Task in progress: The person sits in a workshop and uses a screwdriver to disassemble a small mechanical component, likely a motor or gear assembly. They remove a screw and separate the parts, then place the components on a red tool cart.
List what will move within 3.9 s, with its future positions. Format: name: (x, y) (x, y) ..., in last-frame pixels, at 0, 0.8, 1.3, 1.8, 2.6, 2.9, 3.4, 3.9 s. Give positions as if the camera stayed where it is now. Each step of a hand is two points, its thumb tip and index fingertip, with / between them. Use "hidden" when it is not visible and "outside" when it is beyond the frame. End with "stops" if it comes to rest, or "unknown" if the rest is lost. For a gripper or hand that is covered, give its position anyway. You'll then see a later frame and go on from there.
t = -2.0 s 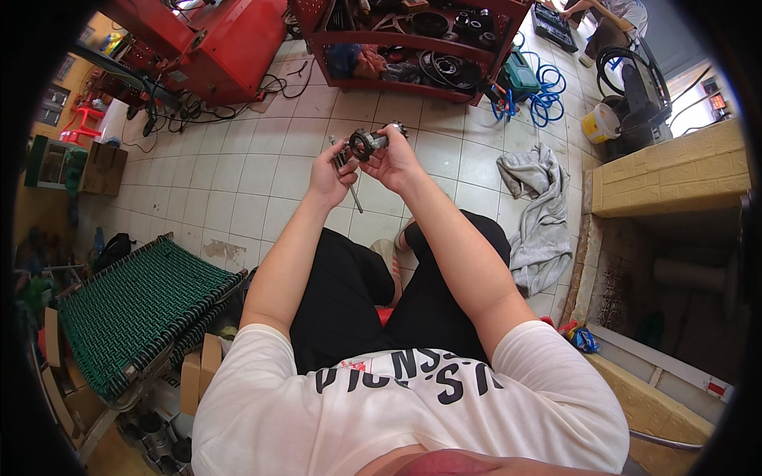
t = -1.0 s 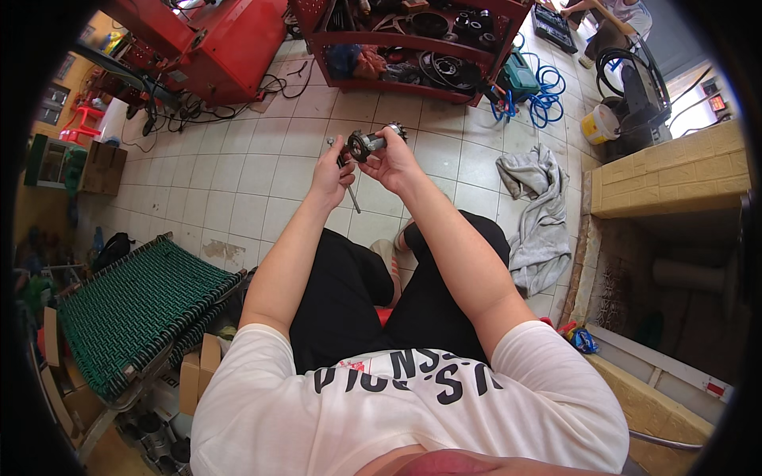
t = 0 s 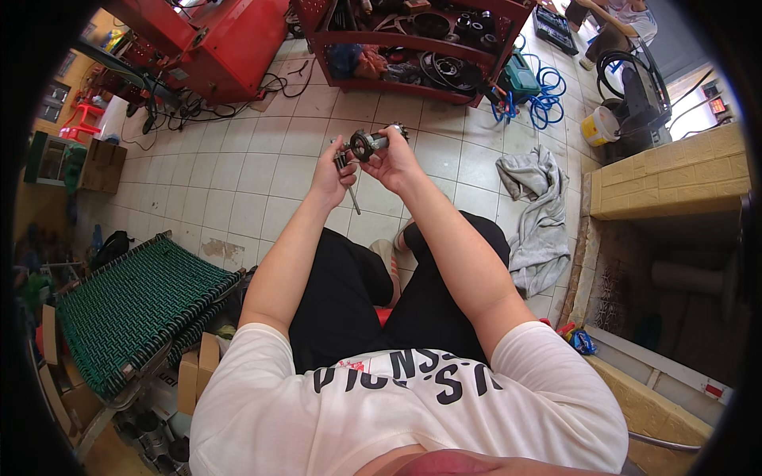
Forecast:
left hand: (338, 137)/(344, 149) (340, 138)/(348, 149) (335, 134)/(348, 147) (334, 134)/(348, 149) (336, 139)/(346, 149) (341, 137)/(348, 147) (343, 140)/(352, 139) (343, 141)/(350, 134)

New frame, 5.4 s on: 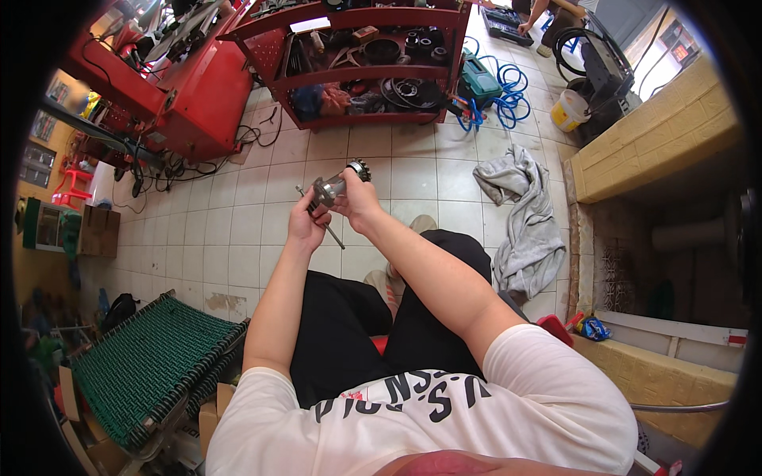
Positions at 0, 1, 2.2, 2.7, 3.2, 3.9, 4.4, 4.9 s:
metal shaft assembly with sprocket: (341, 183) (334, 189) (336, 183) (327, 188) (319, 194) (323, 187) (342, 170) (347, 170)
long thin metal rod with bolts: (321, 218) (323, 221) (326, 221) (330, 228) (332, 229) (330, 225) (332, 219) (327, 226)
right hand: (343, 173)/(337, 182) (335, 180)/(332, 187) (338, 173)/(335, 179) (323, 186)/(327, 172) (312, 209)/(312, 179) (311, 199)/(315, 172) (337, 162)/(337, 164) (349, 157)/(341, 167)

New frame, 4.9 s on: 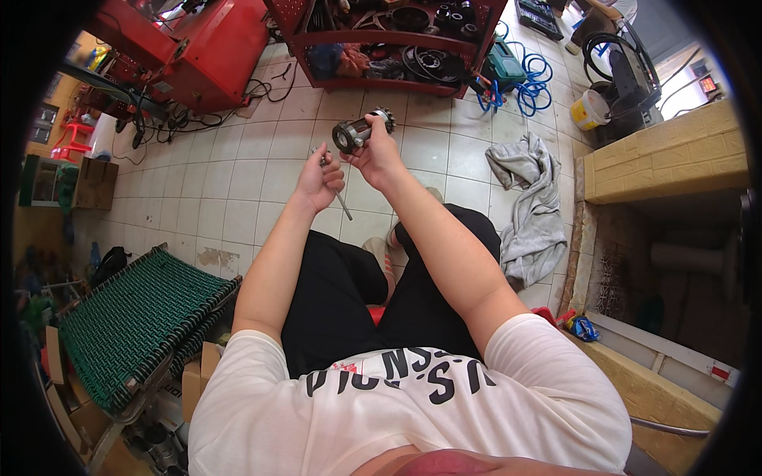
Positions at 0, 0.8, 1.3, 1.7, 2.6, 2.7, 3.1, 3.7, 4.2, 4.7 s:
left hand: (323, 144)/(326, 160) (321, 151)/(329, 156) (329, 150)/(328, 163) (335, 156)/(338, 157) (325, 143)/(335, 156) (324, 140)/(334, 157) (332, 145)/(335, 155) (338, 148)/(339, 150) (344, 151)/(335, 156) (343, 152)/(334, 156)
right hand: (367, 116)/(356, 126) (366, 120)/(361, 126) (365, 121)/(361, 128) (365, 123)/(360, 129) (360, 123)/(361, 128) (356, 123)/(364, 123) (340, 129)/(360, 118) (344, 125)/(363, 120) (354, 118)/(363, 121) (355, 116)/(362, 123)

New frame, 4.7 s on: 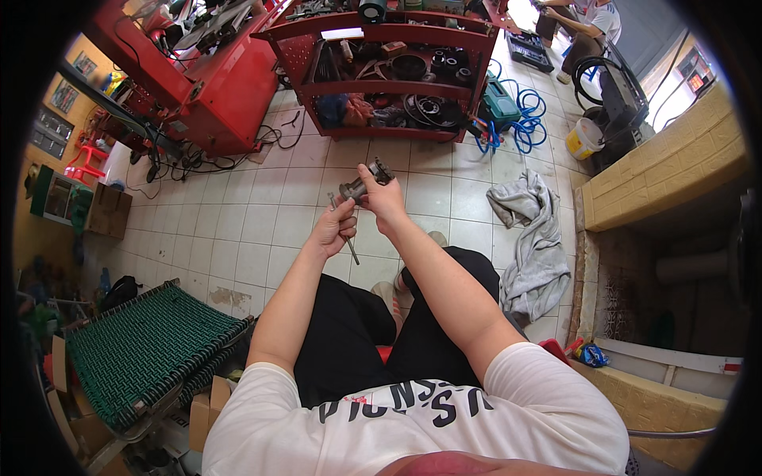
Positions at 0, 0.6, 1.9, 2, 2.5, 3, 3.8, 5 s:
right hand: (361, 166)/(368, 173) (348, 176)/(360, 173) (351, 171)/(363, 165) (348, 173)/(361, 164) (346, 176)/(357, 167) (353, 170)/(365, 161) (345, 176)/(361, 156) unknown

